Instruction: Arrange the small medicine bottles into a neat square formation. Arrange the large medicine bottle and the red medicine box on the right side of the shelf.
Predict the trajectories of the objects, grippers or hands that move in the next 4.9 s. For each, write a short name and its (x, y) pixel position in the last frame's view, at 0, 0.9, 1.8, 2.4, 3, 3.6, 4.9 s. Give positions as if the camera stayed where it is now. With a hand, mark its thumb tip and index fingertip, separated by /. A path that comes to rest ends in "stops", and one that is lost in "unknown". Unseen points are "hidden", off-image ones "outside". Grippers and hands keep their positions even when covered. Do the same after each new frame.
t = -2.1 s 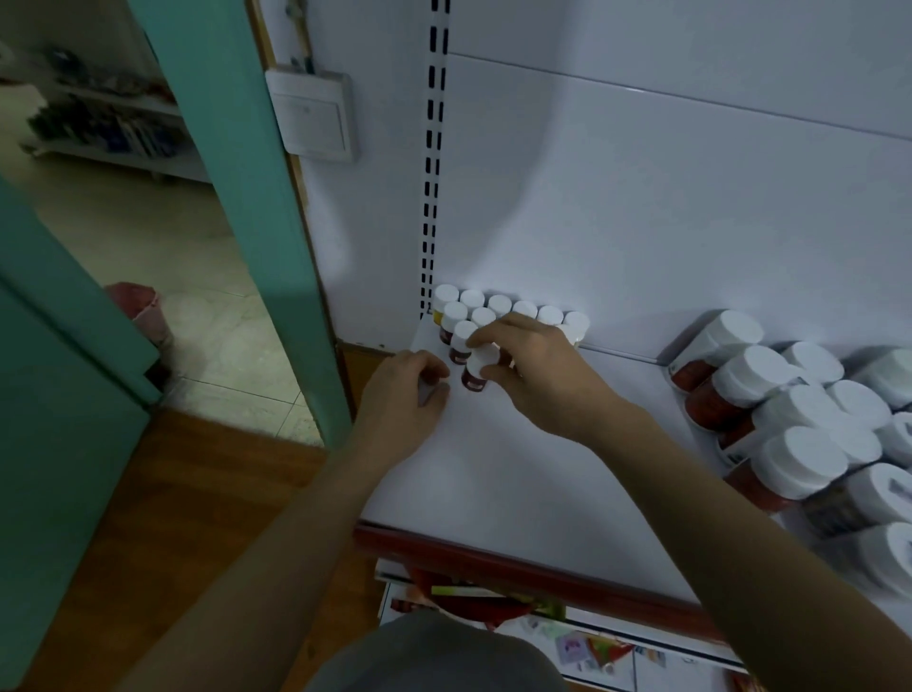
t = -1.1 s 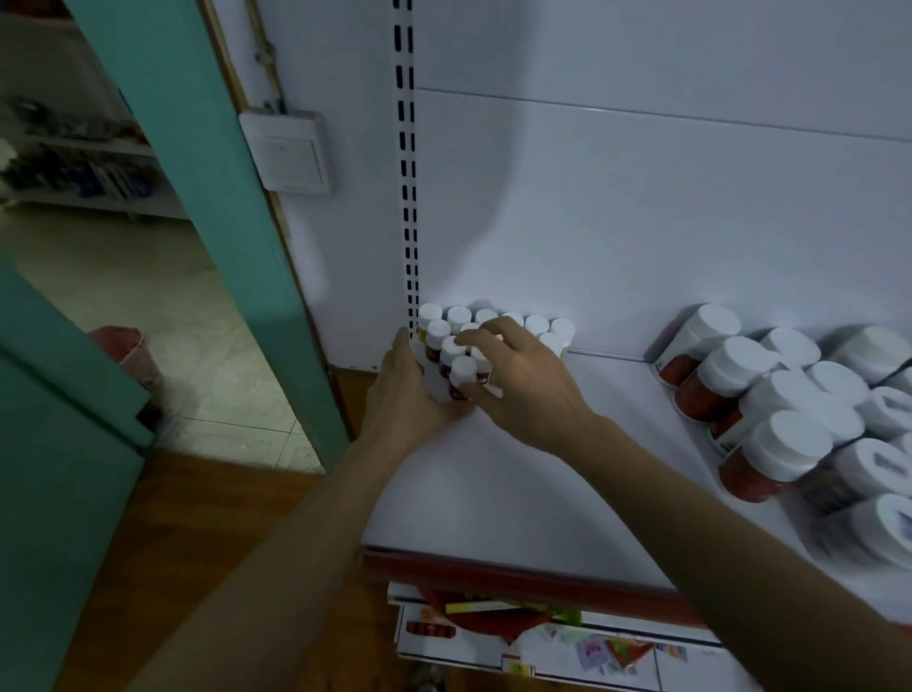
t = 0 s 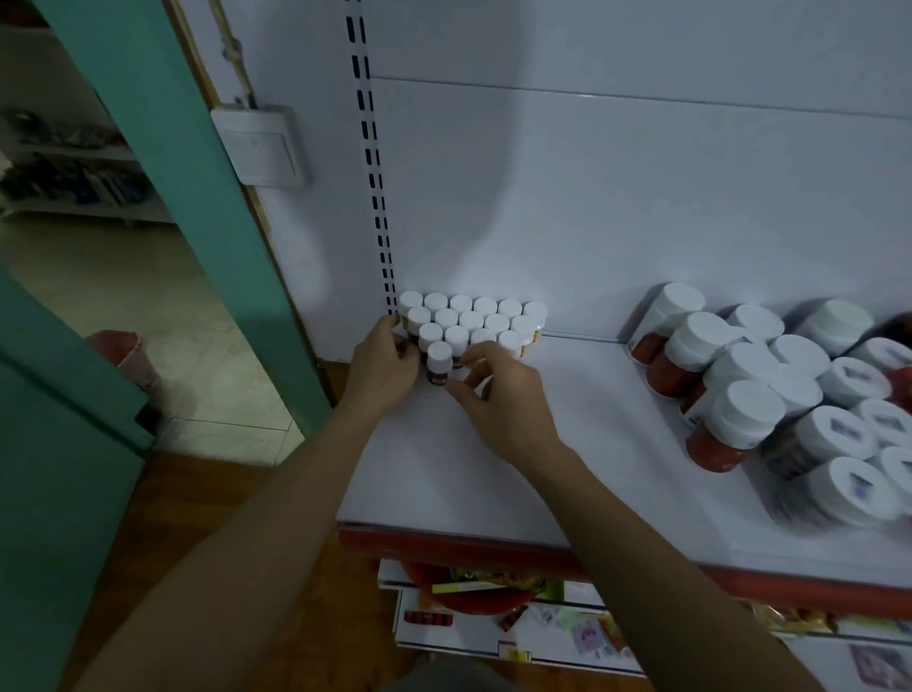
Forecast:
large white bottle with red label: (734, 425) (734, 425) (726, 440) outside outside outside outside
large white bottle with red label: (728, 381) (728, 381) (735, 387) outside outside outside hidden
left hand: (413, 343)/(408, 318) (417, 406)/(415, 382) (749, 433)/(732, 404) outside outside outside outside
right hand: (451, 382)/(465, 364) (568, 416)/(577, 383) (825, 383)/(814, 351) outside outside outside outside

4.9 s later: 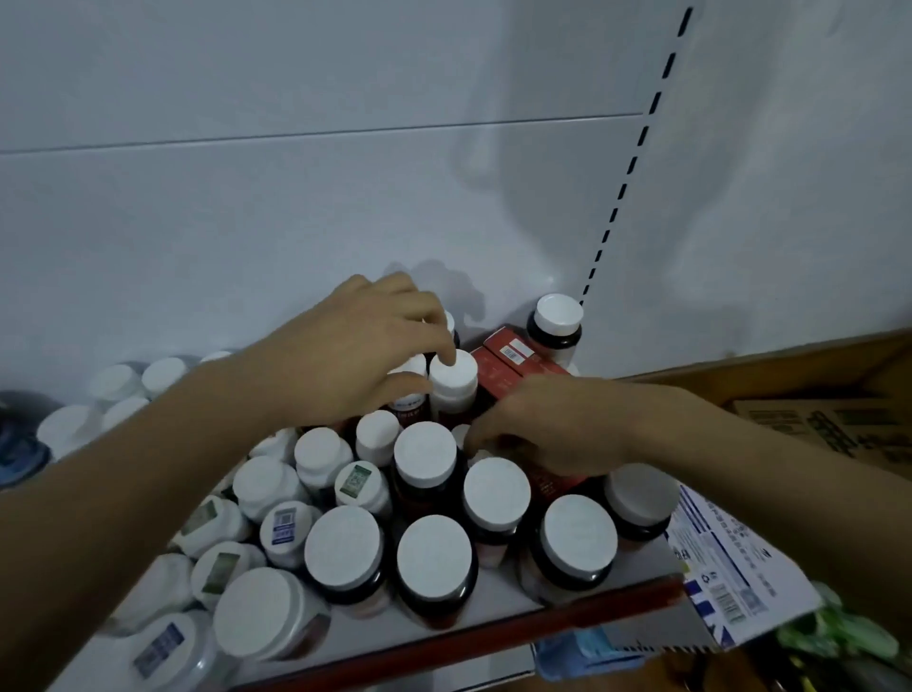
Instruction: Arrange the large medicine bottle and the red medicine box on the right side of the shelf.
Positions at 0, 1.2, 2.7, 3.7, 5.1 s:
small white bottle with green label: hidden (473, 434) hidden outside outside
small white bottle with green label: hidden (555, 402) hidden outside outside
left hand: (426, 380)/(444, 361) (474, 447)/(482, 429) unknown
right hand: (509, 445)/(471, 450) (573, 387)/(557, 375) unknown

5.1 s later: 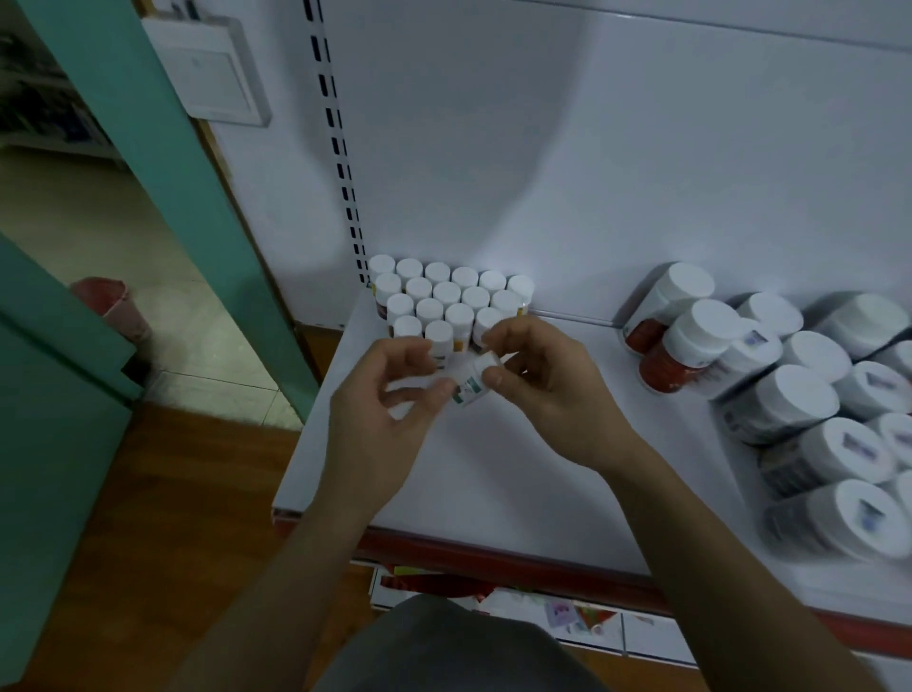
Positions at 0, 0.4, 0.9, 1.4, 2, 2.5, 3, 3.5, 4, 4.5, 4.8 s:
small white bottle with green label: (473, 378) (477, 347) (469, 348) (469, 348) (469, 348) (469, 348) hidden hidden hidden hidden hidden
large white bottle with red label: (667, 307) (667, 307) (667, 307) (667, 307) (667, 307) (662, 309) (569, 323) outside outside outside outside
large white bottle with red label: (688, 345) (688, 345) (688, 345) (688, 345) (688, 345) (691, 346) (738, 324) outside outside outside outside
left hand: (448, 384)/(431, 352) (420, 361)/(396, 338) (436, 363)/(398, 342) (440, 364)/(397, 338) (426, 390)/(415, 391) (649, 319)/(722, 264) (599, 327)/(572, 291) outside outside outside outside
right hand: (488, 370)/(486, 346) (476, 350)/(472, 319) (483, 357)/(500, 318) (467, 366)/(488, 359) (651, 392)/(672, 369) (713, 346)/(731, 306) (771, 332)/(789, 275) outside outside outside outside

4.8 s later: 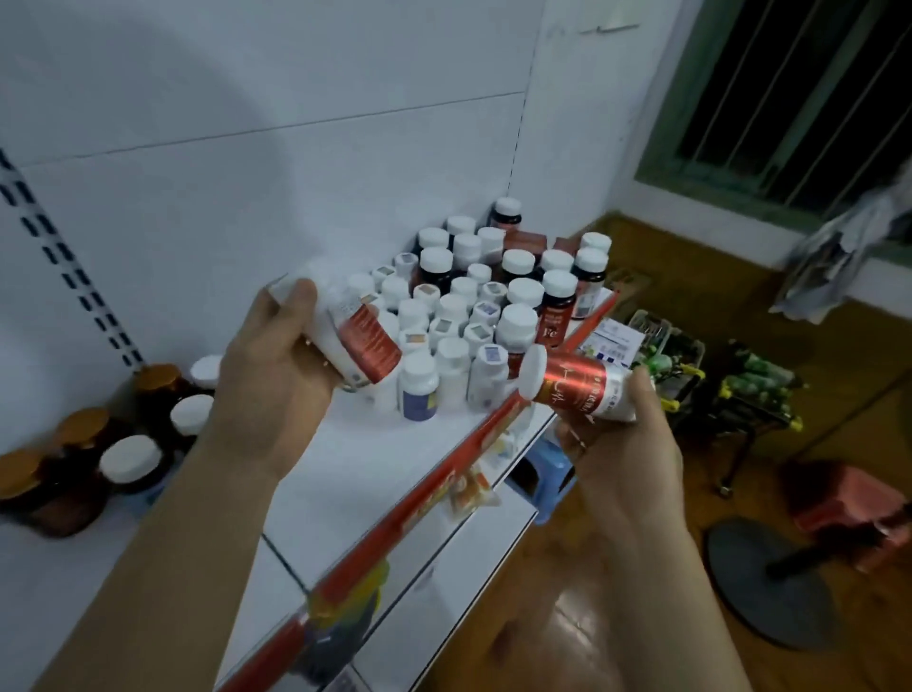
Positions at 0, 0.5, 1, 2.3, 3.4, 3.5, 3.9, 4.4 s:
large white bottle with red label: (339, 328) (405, 254) (407, 287) (481, 272) hidden hidden hidden hidden
large white bottle with red label: (577, 384) (542, 199) (492, 231) (493, 239) hidden hidden hidden hidden
white bottle with blue-purple label: hidden hidden hidden (429, 309) (189, 474) (6, 673) hidden hidden
white bottle with orange-brown label: hidden hidden hidden (506, 253) (340, 342) (248, 427) hidden hidden
left hand: (310, 283)/(326, 275) (397, 213)/(387, 215) (411, 257)/(402, 254) (452, 302)/(452, 296) (74, 468)/(168, 415) outside unknown
right hand: (630, 371)/(603, 368) (543, 181)/(556, 170) (483, 226)/(481, 207) (511, 256)/(502, 244) (364, 295)/(339, 292) (261, 383)/(231, 396) unknown

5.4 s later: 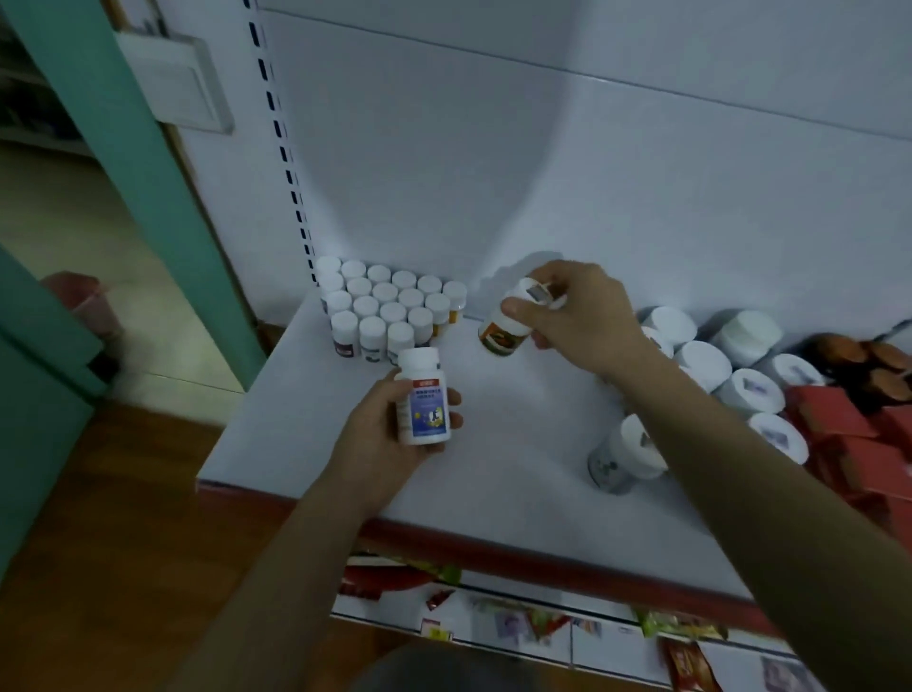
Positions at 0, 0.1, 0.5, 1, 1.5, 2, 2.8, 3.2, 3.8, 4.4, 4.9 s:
white bottle with blue-purple label: (422, 397) (421, 395) (424, 395) (428, 397) (533, 333) (519, 312) stops
white bottle with orange-brown label: (513, 317) (503, 316) (480, 305) stops
large white bottle with grey print: (627, 454) (627, 454) (627, 454) (627, 454) (627, 454) (627, 454) (629, 436) (561, 398) outside outside outside
large white bottle with grey print: hidden hidden (640, 353) (640, 353) (640, 353) (640, 353) (633, 357) (720, 326) outside outside outside
left hand: (414, 385)/(441, 371) (412, 383)/(439, 373) (411, 382)/(434, 378) (411, 392)/(437, 371) (467, 410)/(466, 395) (470, 418)/(468, 395) (642, 469)/(624, 394) (592, 410)/(562, 350) outside outside outside
right hand: (507, 300)/(525, 296) (489, 307)/(513, 290) (474, 303)/(496, 277) (449, 305)/(452, 300) (537, 331)/(533, 297) (532, 307)/(525, 272) (623, 362)/(624, 331) (767, 332)/(768, 306) outside outside outside

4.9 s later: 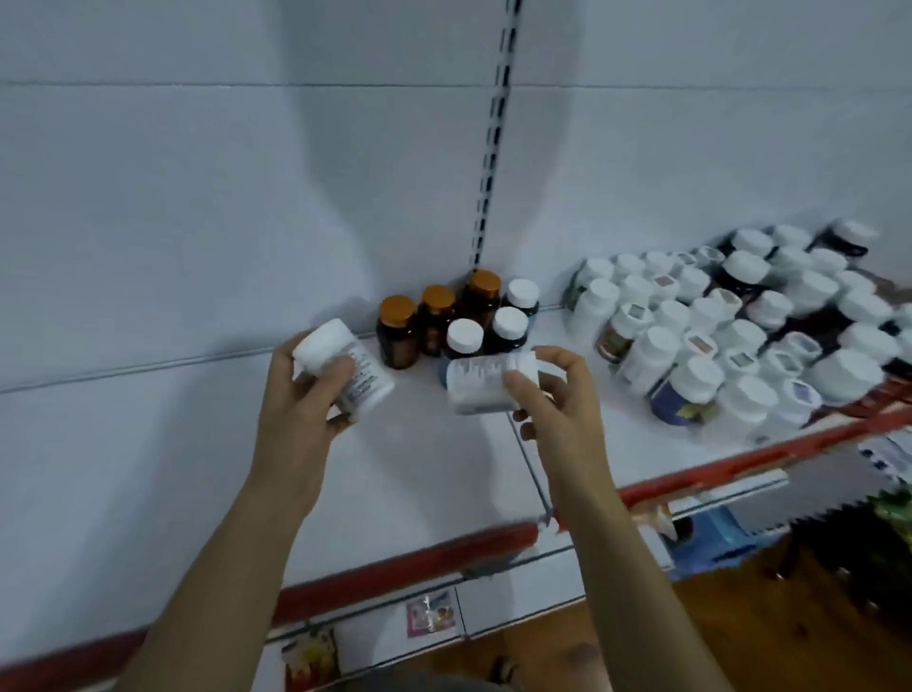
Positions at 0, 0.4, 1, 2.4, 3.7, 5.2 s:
large white bottle with grey print: (343, 370) (214, 351) (222, 352) (222, 352) hidden hidden
large white bottle with grey print: (492, 382) (298, 326) (272, 326) (272, 326) hidden hidden
white bottle with colourful picture label: hidden hidden hidden (684, 235) hidden outside
white bottle with colourful picture label: hidden hidden hidden (813, 252) hidden outside
left hand: (344, 360)/(332, 334) (247, 355)/(182, 326) (368, 342)/(373, 323) (659, 215)/(670, 199) unknown
right hand: (509, 367)/(529, 353) (285, 334)/(302, 303) (503, 343)/(507, 319) (851, 251)/(841, 236) unknown

